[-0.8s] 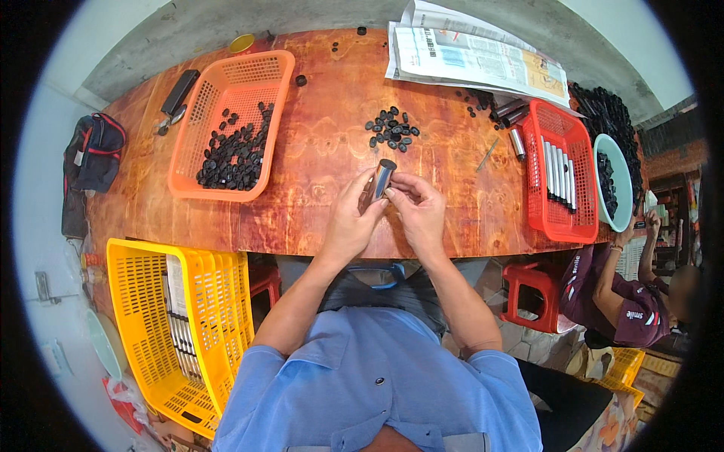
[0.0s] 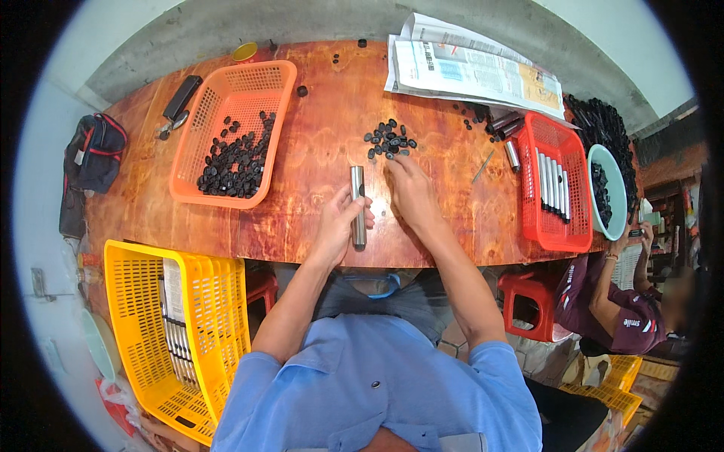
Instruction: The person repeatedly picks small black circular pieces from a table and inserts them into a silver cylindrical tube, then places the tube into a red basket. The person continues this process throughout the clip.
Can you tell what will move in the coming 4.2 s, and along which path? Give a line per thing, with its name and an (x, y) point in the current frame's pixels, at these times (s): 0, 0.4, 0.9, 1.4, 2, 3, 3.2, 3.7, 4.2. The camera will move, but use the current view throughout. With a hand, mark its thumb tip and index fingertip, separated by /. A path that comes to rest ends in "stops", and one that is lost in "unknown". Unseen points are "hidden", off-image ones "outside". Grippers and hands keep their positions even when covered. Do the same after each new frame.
silver metal tube: (359, 208) (361, 207) (361, 207) (361, 208) (360, 206) (358, 210) (361, 210) (364, 222) (373, 239)
small black oval plastic piece: hidden hidden hidden hidden hidden (388, 187) (363, 195) (367, 208) hidden
left hand: (362, 196)/(363, 185) (364, 198)/(366, 189) (363, 200)/(364, 184) (363, 199)/(365, 186) (356, 195)/(365, 183) (355, 197)/(366, 183) (358, 200)/(367, 184) (360, 206)/(372, 201) (378, 216)/(389, 229)
right hand: (395, 174)/(392, 165) (387, 125)/(386, 118) (402, 131)/(401, 126) (388, 128)/(383, 124) (398, 175)/(397, 172) (393, 194)/(395, 181) (371, 204)/(372, 191) (373, 216)/(372, 203) (390, 204)/(386, 199)

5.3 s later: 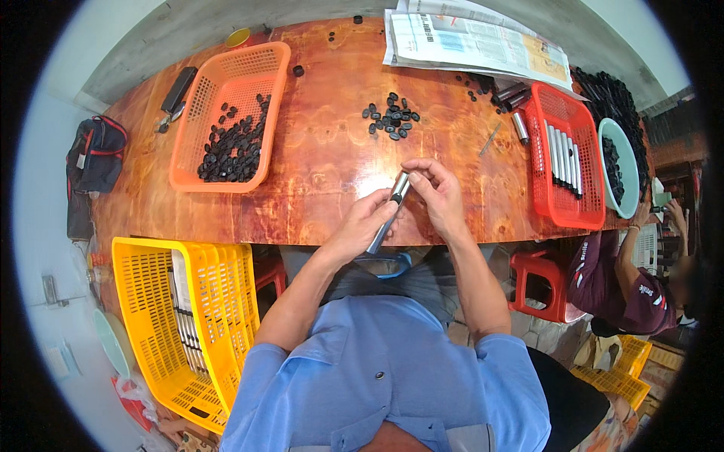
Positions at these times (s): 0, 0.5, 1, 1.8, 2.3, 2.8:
silver metal tube: (388, 214) (387, 171) (385, 177) (393, 179) stops
left hand: (394, 201)/(404, 199) (396, 180)/(402, 156) (398, 185)/(404, 163) (401, 188)/(405, 171) stops
right hand: (410, 174)/(404, 166) (421, 159)/(415, 153) (422, 169)/(418, 163) (419, 143)/(426, 137) (410, 142)/(431, 121) (410, 140)/(429, 120)

